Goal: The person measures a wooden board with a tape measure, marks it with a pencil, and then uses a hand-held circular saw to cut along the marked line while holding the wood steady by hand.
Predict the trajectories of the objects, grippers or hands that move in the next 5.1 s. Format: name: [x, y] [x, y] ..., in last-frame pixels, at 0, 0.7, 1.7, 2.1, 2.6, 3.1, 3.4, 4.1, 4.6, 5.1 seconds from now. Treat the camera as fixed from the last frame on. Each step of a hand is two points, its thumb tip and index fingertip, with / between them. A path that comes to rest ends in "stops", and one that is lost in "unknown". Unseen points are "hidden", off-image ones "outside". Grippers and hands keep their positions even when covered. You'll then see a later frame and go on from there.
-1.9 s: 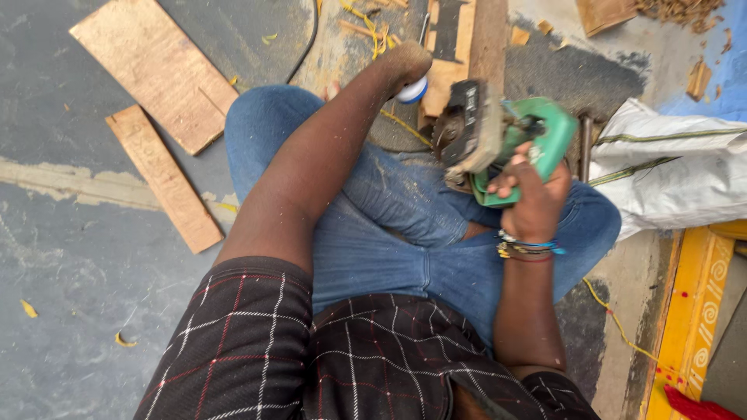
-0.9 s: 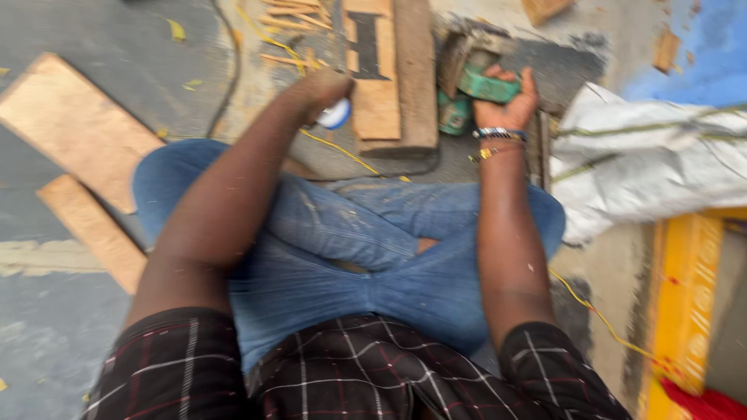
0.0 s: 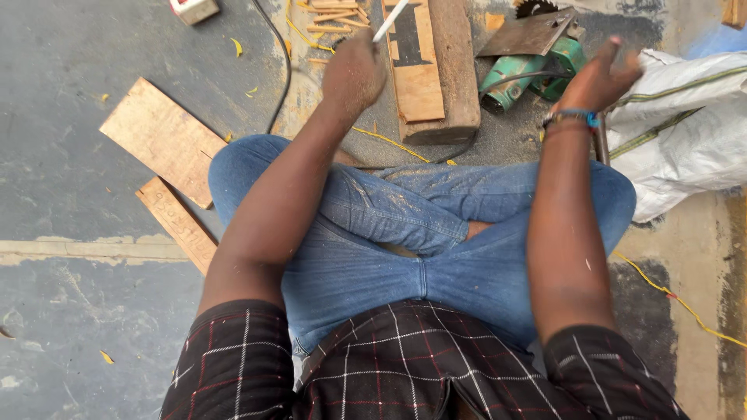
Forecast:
pencil: [390, 21] [428, 94] [447, 101] [444, 84] [439, 108] [430, 111] stops
left hand: [373, 46]/[371, 48] [408, 119]/[423, 40] [375, 113]/[377, 120] [375, 114]/[379, 117] [375, 115]/[380, 115] [376, 119]/[380, 114] stops
right hand: [625, 39]/[612, 43] [398, 107]/[402, 98] [425, 101]/[435, 98] [427, 87]/[430, 78] [417, 108]/[419, 105] [413, 112]/[414, 111] stops

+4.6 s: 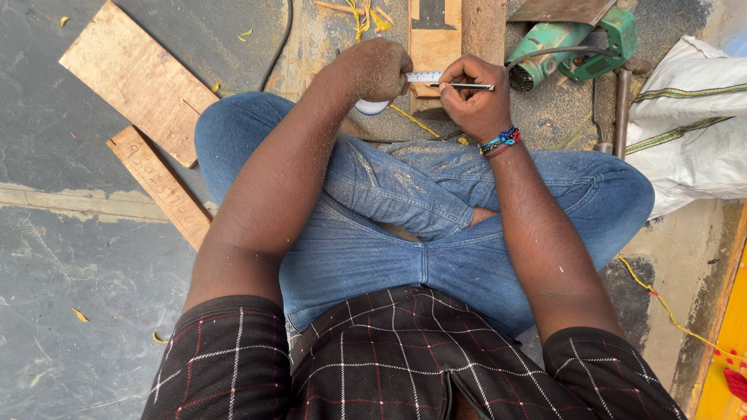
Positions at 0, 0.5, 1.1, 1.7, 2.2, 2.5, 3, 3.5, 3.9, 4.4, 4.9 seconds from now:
white and blue tape measure: [371, 104] [371, 104] [370, 102] [370, 100] [380, 30] [382, 21] outside outside outside outside outside
pencil: [465, 85] [464, 82] [463, 82] [497, 68] [465, 77] [473, 124] [506, 107] outside outside outside outside
wooden board with dark patch: [435, 30] [435, 30] [435, 30] [435, 30] [457, 3] [473, 40] [457, 87] [451, 77] stops
left hand: [400, 85]/[403, 79] [401, 85]/[403, 77] [398, 83]/[402, 82] [403, 77]/[402, 75] [400, 21]/[397, 22] [410, 12]/[408, 16] outside outside outside outside outside
right hand: [445, 81]/[446, 84] [445, 80]/[447, 82] [445, 81]/[446, 80] [476, 49]/[468, 48] [423, 92]/[485, 27] [441, 127]/[490, 78] [479, 103]/[497, 71] outside outside outside outside

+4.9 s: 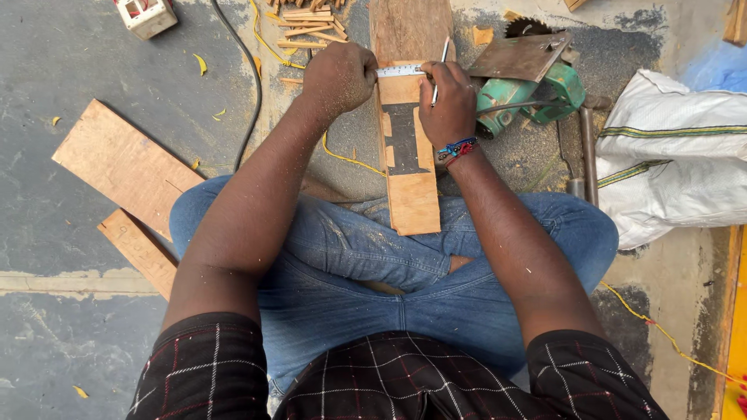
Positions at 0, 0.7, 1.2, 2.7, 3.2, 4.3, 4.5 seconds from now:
white and blue tape measure: [348, 78] [346, 81] [346, 84] [345, 85] [344, 83] [341, 85] [330, 98]
pencil: [440, 71] [441, 81] [430, 82] [426, 84] [427, 83] [437, 82] [423, 99]
left hand: [369, 71]/[371, 71] [370, 73]/[371, 72] [370, 78]/[370, 76] [369, 77]/[369, 77] [368, 77]/[369, 75] [364, 66]/[351, 65] [329, 103]/[324, 97]
right hand: [424, 82]/[426, 69] [420, 82]/[419, 76] [413, 81]/[414, 79] [410, 83]/[412, 83] [409, 83]/[411, 82] [417, 75]/[413, 70] [412, 97]/[407, 92]

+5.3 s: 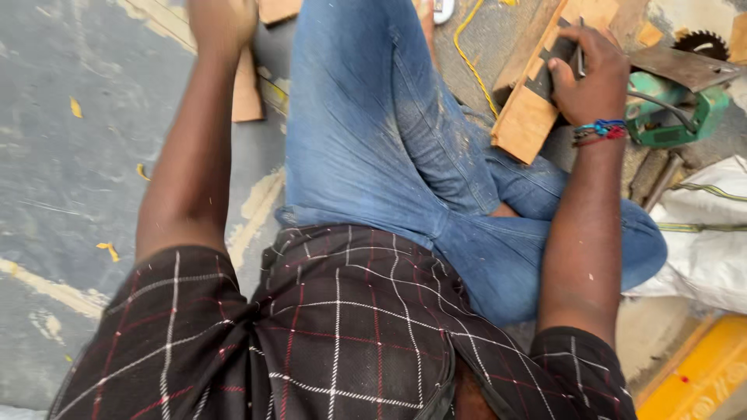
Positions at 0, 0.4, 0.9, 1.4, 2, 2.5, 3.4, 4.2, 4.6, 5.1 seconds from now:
pencil: [580, 49] [583, 65] [616, 66] [626, 46] [629, 31] [639, 27] [622, 43] stops
narrow plywood strip: [243, 64] [215, 12] outside [615, 26] outside outside [718, 16] [717, 20] [714, 18] [709, 19]
left hand: [271, 24]/outside [258, 31]/outside outside [536, 29]/[526, 14] [566, 18]/outside [564, 14]/outside [560, 19]/outside stops
right hand: [561, 72]/[570, 50] [545, 76]/[578, 52] [577, 57]/[625, 35] [603, 48]/[630, 24] [608, 34]/[635, 8] [615, 32]/[643, 7] [610, 36]/[634, 16] [610, 36]/[634, 17] [608, 37]/[634, 15] [614, 37]/[638, 9]

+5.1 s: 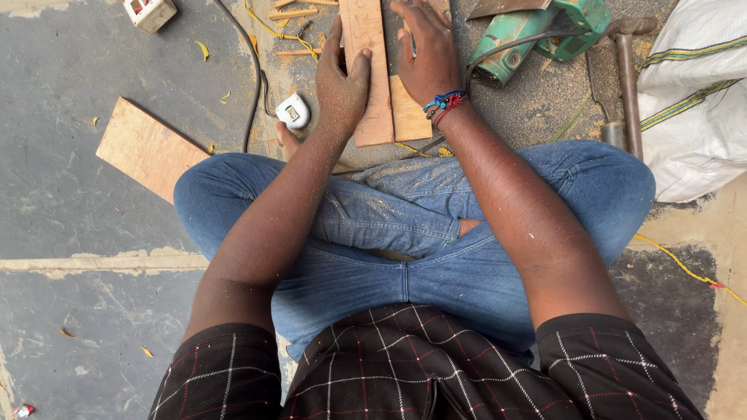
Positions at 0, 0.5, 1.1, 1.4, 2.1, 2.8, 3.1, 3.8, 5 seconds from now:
pencil: [412, 35] outside outside [411, 37] [447, 156] [522, 124] [545, 144] [549, 147] [470, 51]
narrow plywood strip: [366, 55] [367, 45] [369, 43] [372, 35] [332, 62] [95, 228] [226, 330] [272, 342] hidden
left hand: [363, 53]/[337, 16] [367, 50]/[336, 15] [371, 47]/[339, 12] [373, 43]/[343, 9] [307, 31]/[308, 26] [101, 249]/[72, 227] [214, 345]/[200, 341] [242, 334]/[194, 356] [331, 121]/[325, 96]
right hand: [403, 32]/[395, 5] outside outside [401, 36]/[405, 31] [437, 162]/[435, 155] [513, 113]/[506, 125] [540, 134]/[530, 143] [541, 137]/[533, 141] [447, 47]/[434, 51]

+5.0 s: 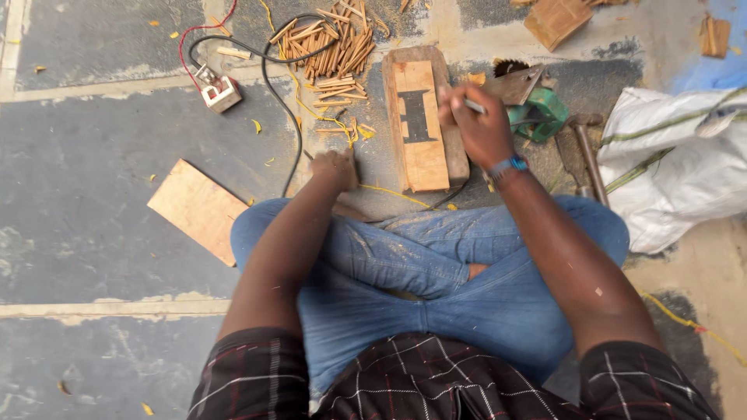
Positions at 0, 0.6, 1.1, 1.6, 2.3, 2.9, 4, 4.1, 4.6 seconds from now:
white and blue tape measure: hidden [380, 58] [334, 67] [352, 73] [356, 64] [358, 158] [365, 159] [366, 156] [369, 168]
pencil: [469, 103] [409, 48] [435, 57] [426, 58] [429, 50] [439, 136] [434, 139] [434, 140] [437, 108]
left hand: [351, 170]/[347, 152] [399, 58]/[377, 30] [345, 69]/[347, 60] [362, 80]/[363, 62] [364, 57]/[363, 58] [371, 154]/[371, 154] [374, 160]/[378, 153] [377, 155]/[377, 151] [391, 135]/[386, 113]
right hand: [454, 99]/[444, 103] [392, 62]/[392, 52] [423, 61]/[425, 55] [415, 58]/[416, 54] [417, 47]/[419, 42] [429, 138]/[429, 140] [419, 147]/[428, 143] [422, 144]/[431, 140] [419, 109]/[418, 90]

